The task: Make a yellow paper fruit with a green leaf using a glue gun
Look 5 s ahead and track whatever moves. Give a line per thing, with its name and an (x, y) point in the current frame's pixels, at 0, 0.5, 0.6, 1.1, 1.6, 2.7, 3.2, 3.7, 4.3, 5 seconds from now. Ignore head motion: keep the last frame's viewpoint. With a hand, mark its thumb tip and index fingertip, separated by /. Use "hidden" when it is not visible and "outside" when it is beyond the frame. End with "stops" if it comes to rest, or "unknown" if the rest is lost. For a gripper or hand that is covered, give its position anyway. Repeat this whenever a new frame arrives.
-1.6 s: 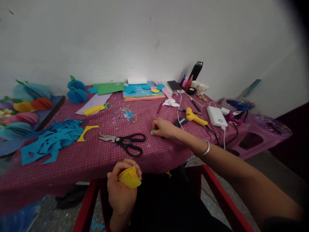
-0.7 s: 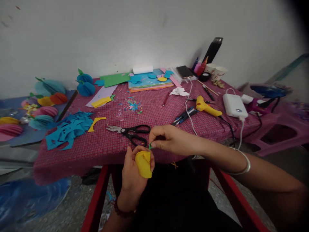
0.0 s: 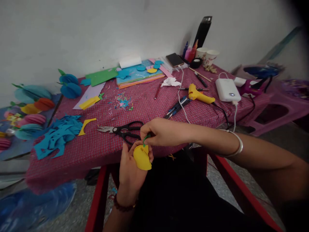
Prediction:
yellow folded paper fruit: (142, 158) (143, 157) (144, 158) (144, 157) (143, 158) (142, 166) (143, 162) (143, 158) (153, 172) (146, 153)
green paper leaf: (146, 139) (150, 137) (151, 137) (150, 140) (148, 140) (132, 160) (138, 162) (141, 149) (160, 186) (142, 151)
left hand: (127, 143)/(141, 144) (126, 143)/(142, 143) (127, 143)/(142, 143) (127, 141)/(142, 143) (127, 142)/(143, 141) (133, 143)/(143, 147) (136, 143)/(142, 141) (132, 141)/(140, 140) (151, 159)/(147, 157) (150, 145)/(148, 154)
right hand: (146, 142)/(145, 145) (146, 143)/(147, 145) (146, 143)/(148, 145) (148, 145)/(146, 145) (147, 145)/(146, 144) (150, 167)/(136, 150) (145, 169)/(150, 159) (146, 156)/(152, 157) (156, 164)/(161, 164) (150, 161)/(160, 161)

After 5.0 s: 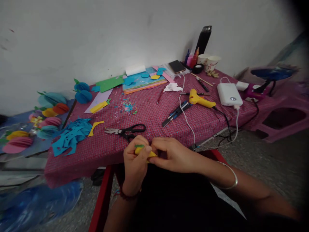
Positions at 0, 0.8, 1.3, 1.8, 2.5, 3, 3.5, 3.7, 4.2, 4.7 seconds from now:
yellow folded paper fruit: (147, 153) (147, 139) (145, 148) (147, 153) (149, 154) (146, 150) (146, 149) (145, 151) stops
green paper leaf: (140, 147) (135, 135) (133, 141) (135, 145) (138, 140) (141, 152) (139, 151) (135, 149) (134, 151) (134, 157)
left hand: (150, 145)/(149, 153) (138, 141)/(148, 134) (135, 144)/(149, 135) (141, 152)/(155, 145) (139, 145)/(154, 149) (144, 155)/(148, 144) (143, 153)/(148, 145) (139, 153)/(149, 147) (137, 155)/(148, 146) unknown
right hand: (150, 160)/(159, 161) (152, 153)/(152, 149) (156, 143)/(161, 148) (156, 146)/(164, 150) (155, 144)/(152, 142) (154, 152)/(146, 147) (153, 152)/(150, 151) (153, 155)/(151, 156) (154, 159)/(148, 160) (153, 162)/(148, 160)

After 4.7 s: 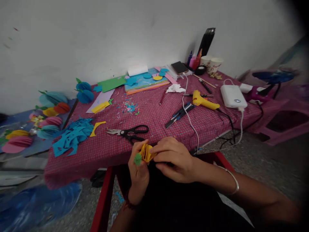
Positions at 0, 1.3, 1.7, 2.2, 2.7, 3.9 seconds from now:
yellow folded paper fruit: (147, 153) (146, 155) (146, 161) (141, 162) (125, 162) (140, 157)
green paper leaf: (138, 159) (135, 162) (141, 174) (127, 163) (110, 162) (126, 156)
right hand: (158, 165)/(153, 162) (158, 166)/(148, 158) (158, 168)/(150, 165) (150, 124)/(148, 126) (138, 111)/(141, 113) unknown

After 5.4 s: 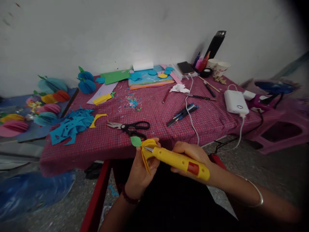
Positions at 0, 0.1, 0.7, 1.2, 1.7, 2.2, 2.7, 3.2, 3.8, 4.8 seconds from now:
yellow folded paper fruit: (148, 152) (148, 152) (147, 153) (148, 153) (150, 154) (150, 154) (149, 154) (143, 153) (136, 155) (144, 153)
yellow glue gun: (180, 162) (180, 162) (192, 145) (184, 163) (184, 162) (184, 162) (188, 158) (205, 98) (208, 106) (208, 106)
green paper leaf: (136, 141) (136, 141) (134, 139) (135, 143) (137, 143) (138, 144) (137, 142) (130, 142) (123, 146) (130, 142)
small green paper stem: (139, 110) (139, 110) (139, 110) (139, 110) (139, 110) (139, 110) (139, 110) (139, 110) (136, 109) (140, 135)
left hand: (140, 145)/(155, 141) (140, 144)/(154, 141) (143, 141)/(155, 143) (140, 145)/(153, 142) (142, 147)/(155, 142) (141, 147)/(156, 143) (142, 146)/(156, 143) (136, 145)/(152, 143) (125, 149)/(143, 145) (133, 146)/(145, 142)
right hand: (171, 173)/(174, 160) (171, 173)/(174, 159) (179, 149)/(183, 140) (175, 175)/(175, 157) (174, 173)/(174, 155) (174, 172)/(175, 155) (176, 165)/(178, 148) (201, 105)/(208, 95) (141, 106)/(147, 109) (148, 139)/(149, 137)

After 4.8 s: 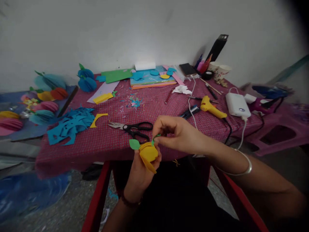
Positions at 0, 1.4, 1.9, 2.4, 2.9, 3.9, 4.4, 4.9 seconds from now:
yellow folded paper fruit: (149, 155) (164, 164) (164, 166) (159, 161) (158, 159) (163, 153) (161, 153) (149, 151)
green paper leaf: (134, 144) hidden (156, 147) (146, 145) (147, 149) (157, 136) (168, 136) (155, 136)
small green paper stem: (155, 139) (166, 151) (167, 150) (158, 152) (164, 153) (168, 146) (168, 138) (153, 137)
left hand: (139, 148)/(149, 144) (157, 147)/(162, 149) (160, 145)/(169, 153) (148, 149)/(161, 149) (161, 158)/(164, 154) (159, 155)/(159, 154) (157, 147)/(159, 144) (148, 145)/(150, 142)
right hand: (155, 141)/(157, 139) (163, 150)/(159, 153) (163, 153)/(157, 152) (167, 154)/(171, 152) (165, 154)/(168, 158) (170, 153)/(165, 149) (166, 157)/(158, 140) (165, 148)/(164, 145)

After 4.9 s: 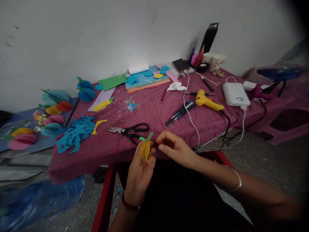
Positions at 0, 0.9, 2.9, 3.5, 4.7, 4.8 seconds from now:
yellow folded paper fruit: (145, 151) (155, 147) (143, 147) (141, 147) (144, 162) (158, 164)
green paper leaf: (150, 136) (168, 136) (147, 130) (143, 129) (125, 164) (139, 178)
small green paper stem: (142, 139) (161, 136) (142, 132) (138, 132) (130, 164) (145, 171)
left hand: (144, 146)/(146, 142) (148, 152)/(150, 138) (145, 140)/(146, 139) (147, 140)/(147, 135) (137, 144)/(138, 144) (142, 146)/(143, 151)
right hand: (158, 147)/(158, 145) (154, 158)/(154, 141) (149, 160)/(146, 149) (148, 161)/(139, 149) (156, 144)/(157, 143) (157, 141)/(158, 139)

